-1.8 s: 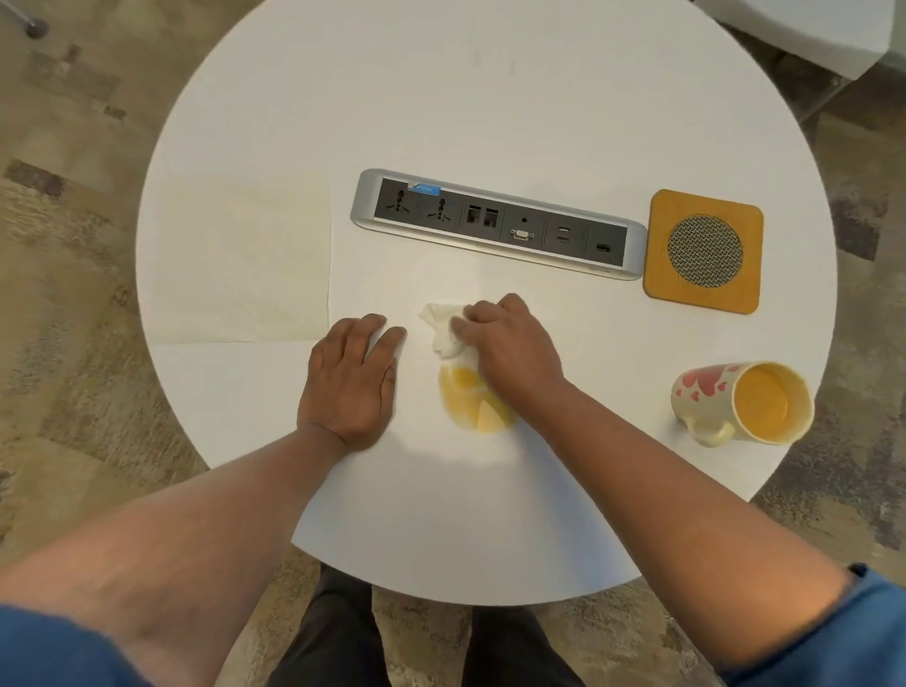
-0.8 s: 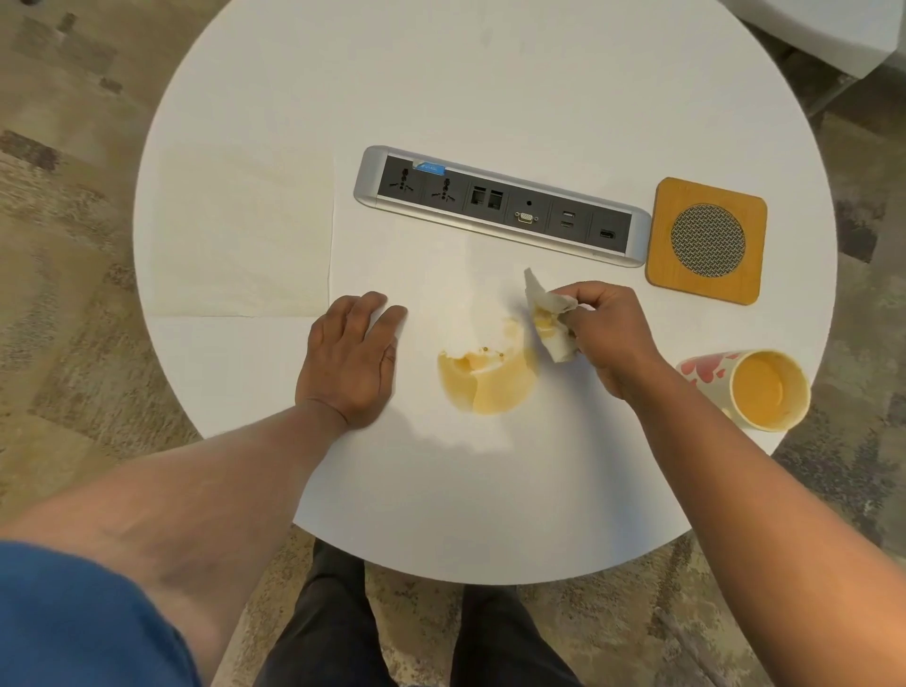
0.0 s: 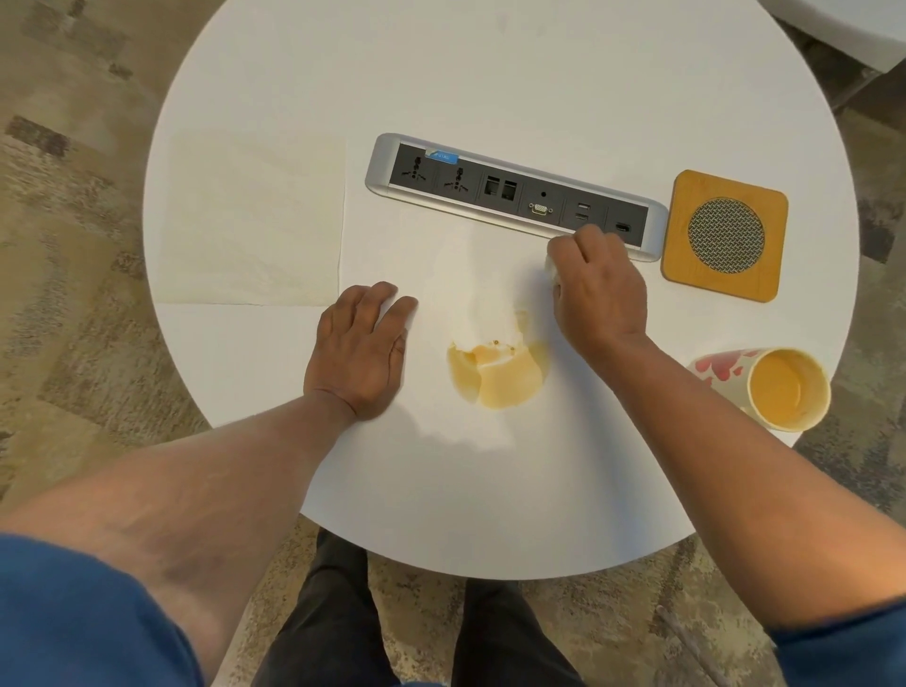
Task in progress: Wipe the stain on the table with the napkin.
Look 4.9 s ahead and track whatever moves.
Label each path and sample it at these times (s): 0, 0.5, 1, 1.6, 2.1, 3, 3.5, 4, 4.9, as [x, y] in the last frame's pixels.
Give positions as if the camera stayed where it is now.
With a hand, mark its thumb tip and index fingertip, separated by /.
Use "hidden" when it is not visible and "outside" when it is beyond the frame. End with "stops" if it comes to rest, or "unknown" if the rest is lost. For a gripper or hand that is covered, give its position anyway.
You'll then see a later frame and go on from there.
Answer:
crumpled white paper napkin: [551, 268] [531, 299] [517, 325] [531, 368] [531, 376] [516, 343] [498, 330] [493, 374] [480, 380]
right hand: [588, 288]/[570, 266] [541, 307]/[528, 299] [536, 332]/[515, 326] [545, 369]/[536, 361] [544, 392]/[530, 370] [540, 359]/[527, 358] [522, 340]/[496, 333] [517, 375]/[490, 358] [499, 393]/[495, 381]

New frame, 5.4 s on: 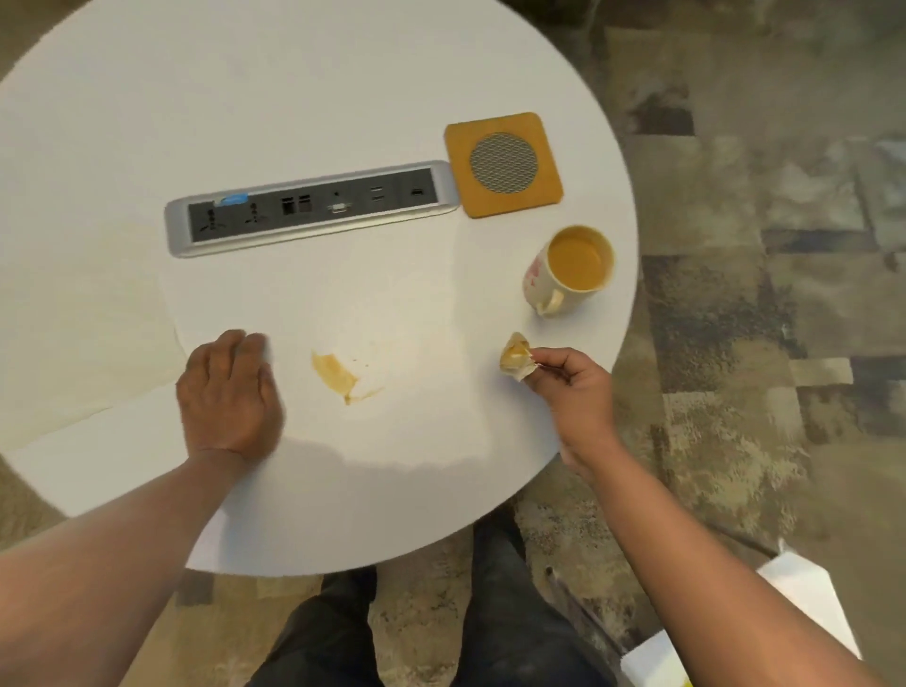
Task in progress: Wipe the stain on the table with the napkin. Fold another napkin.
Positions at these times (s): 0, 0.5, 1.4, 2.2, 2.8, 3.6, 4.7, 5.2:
crumpled white paper napkin: [517, 357] [622, 416] hidden hidden hidden hidden hidden hidden
large cream paper napkin: [78, 347] [78, 347] [78, 347] [78, 347] [174, 348] [227, 366] [319, 345] [327, 355]
left hand: [255, 374]/[256, 348] [507, 380]/[521, 359] [537, 378]/[548, 361] [185, 358]/[147, 327] [94, 393]/[105, 355] [121, 400]/[105, 393] [216, 308]/[248, 331] [241, 316]/[252, 319]
right hand: [525, 370]/[527, 355] [629, 429]/[631, 422] [631, 388]/[625, 383] [369, 316]/[355, 307] [147, 366]/[118, 302] [182, 350]/[172, 354] [303, 287]/[280, 302] [299, 311]/[305, 299]

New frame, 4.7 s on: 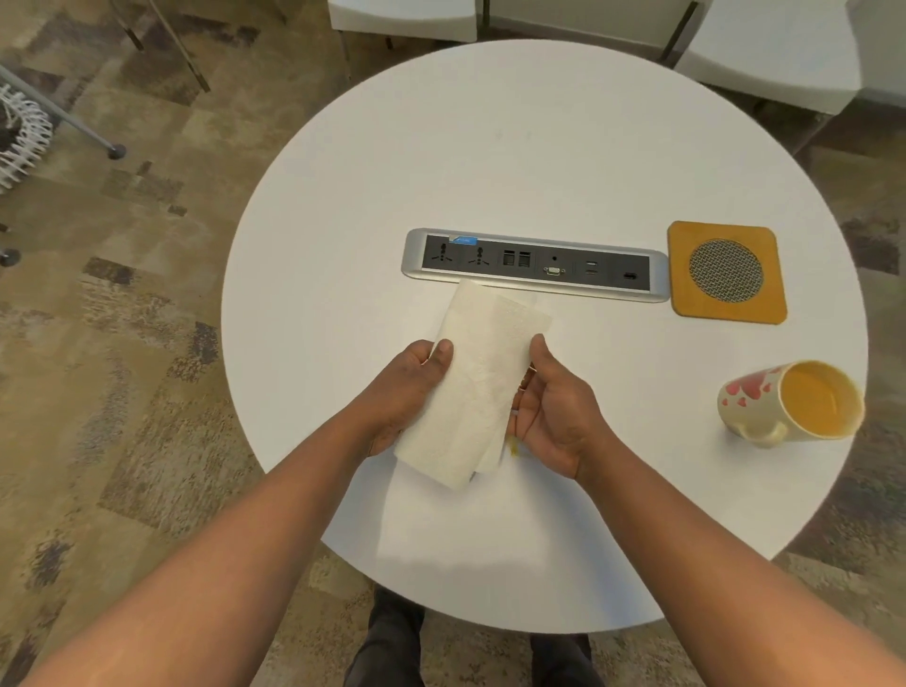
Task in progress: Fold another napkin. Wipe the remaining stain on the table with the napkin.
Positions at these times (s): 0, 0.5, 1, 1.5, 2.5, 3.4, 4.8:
large cream paper napkin: [474, 382] [478, 394] [476, 403] [481, 402] [522, 391] [550, 377] [573, 368]
left hand: [451, 338]/[458, 362] [467, 351]/[464, 352] [460, 363]/[469, 354] [462, 358]/[462, 350] [485, 380]/[489, 369] [499, 433]/[513, 372] [438, 368]/[437, 346]
right hand: [530, 342]/[495, 346] [516, 361]/[521, 351] [513, 357]/[523, 370] [501, 380]/[518, 357] [550, 369]/[543, 352] [571, 370]/[598, 326] [562, 384]/[554, 361]

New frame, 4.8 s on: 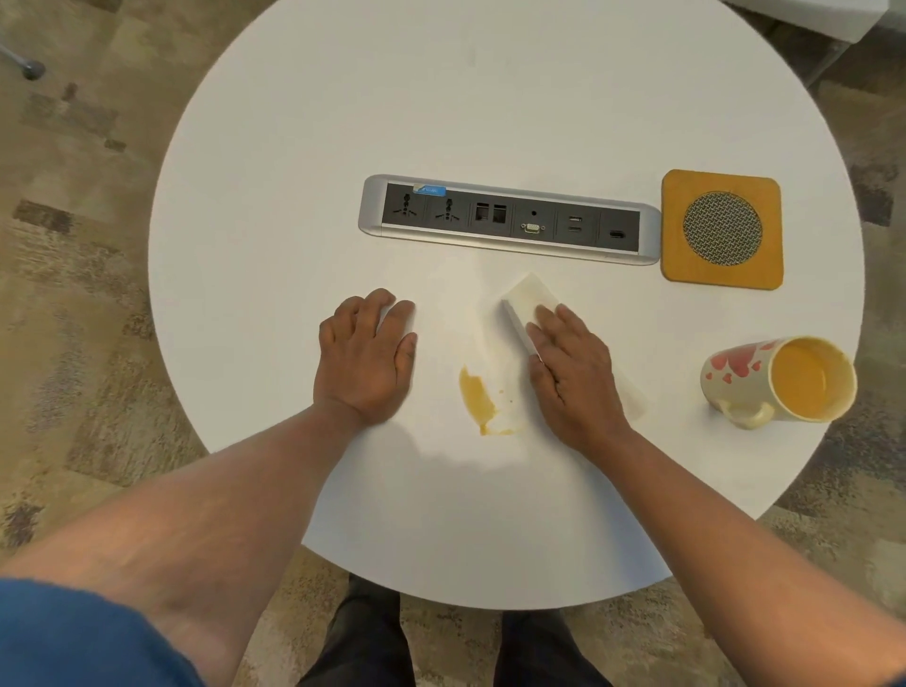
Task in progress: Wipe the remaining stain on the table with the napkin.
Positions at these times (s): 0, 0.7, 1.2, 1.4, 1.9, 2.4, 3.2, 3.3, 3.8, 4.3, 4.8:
large cream paper napkin: [552, 333] [473, 391] [465, 422] [467, 422] [462, 405] [457, 405] [453, 422] [453, 421] [444, 427] [486, 416] [548, 358]
right hand: [536, 358]/[530, 331] [471, 430]/[444, 393] [493, 431]/[466, 388] [472, 451]/[470, 391] [449, 439]/[468, 382] [442, 435]/[448, 373] [473, 440]/[445, 405] [472, 448]/[447, 402] [476, 445]/[457, 426] [507, 396]/[500, 387] [586, 341]/[565, 334]

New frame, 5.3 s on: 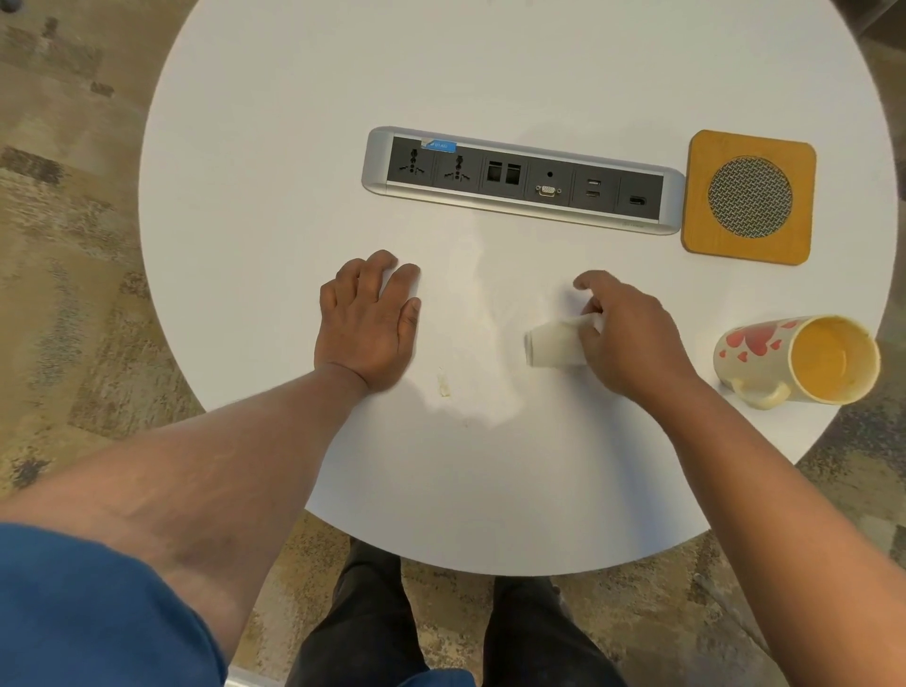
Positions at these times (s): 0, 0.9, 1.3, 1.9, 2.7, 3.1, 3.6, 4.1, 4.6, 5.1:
large cream paper napkin: [559, 343] [476, 283] [438, 418] [578, 298] [586, 291] [491, 272] [453, 453] [505, 374] [468, 351] [452, 460]
right hand: [592, 322]/[579, 290] [496, 313]/[475, 291] [475, 440]/[442, 430] [611, 314]/[607, 280] [594, 332]/[579, 308] [517, 313]/[489, 293] [493, 463]/[457, 459] [536, 384]/[529, 376] [512, 390]/[491, 352] [500, 453]/[477, 450]

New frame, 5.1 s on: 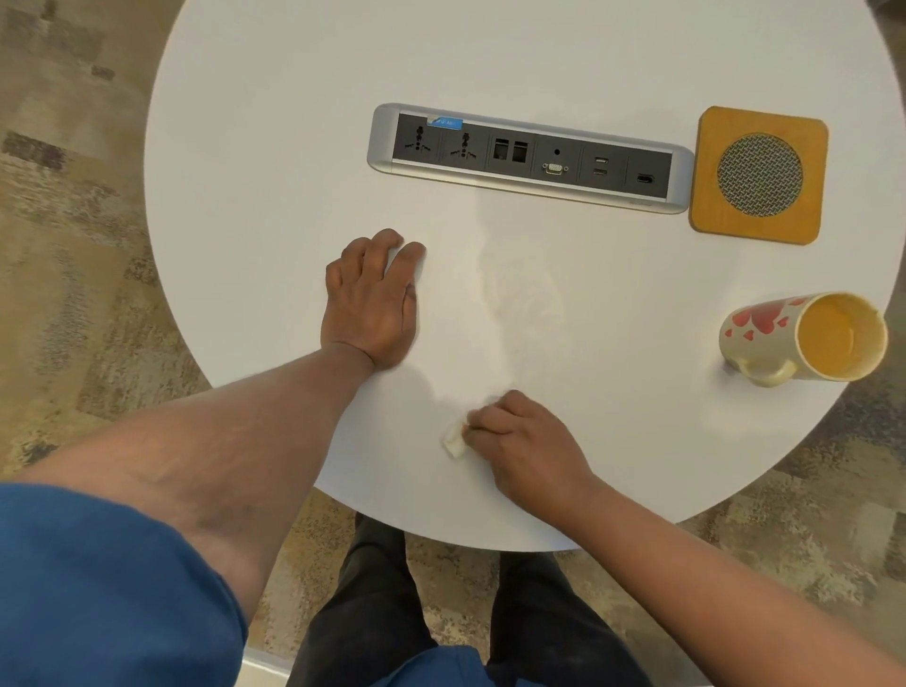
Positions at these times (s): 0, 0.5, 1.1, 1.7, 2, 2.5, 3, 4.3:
large cream paper napkin: [457, 438] [426, 408] [523, 374] [503, 292] [518, 216] [499, 243] [458, 405] [442, 291]
right hand: [505, 432]/[482, 429] [471, 415]/[456, 410] [553, 394]/[546, 383] [534, 308]/[526, 311] [531, 243]/[523, 243] [517, 255]/[513, 255] [513, 395]/[488, 385] [473, 301]/[454, 294]

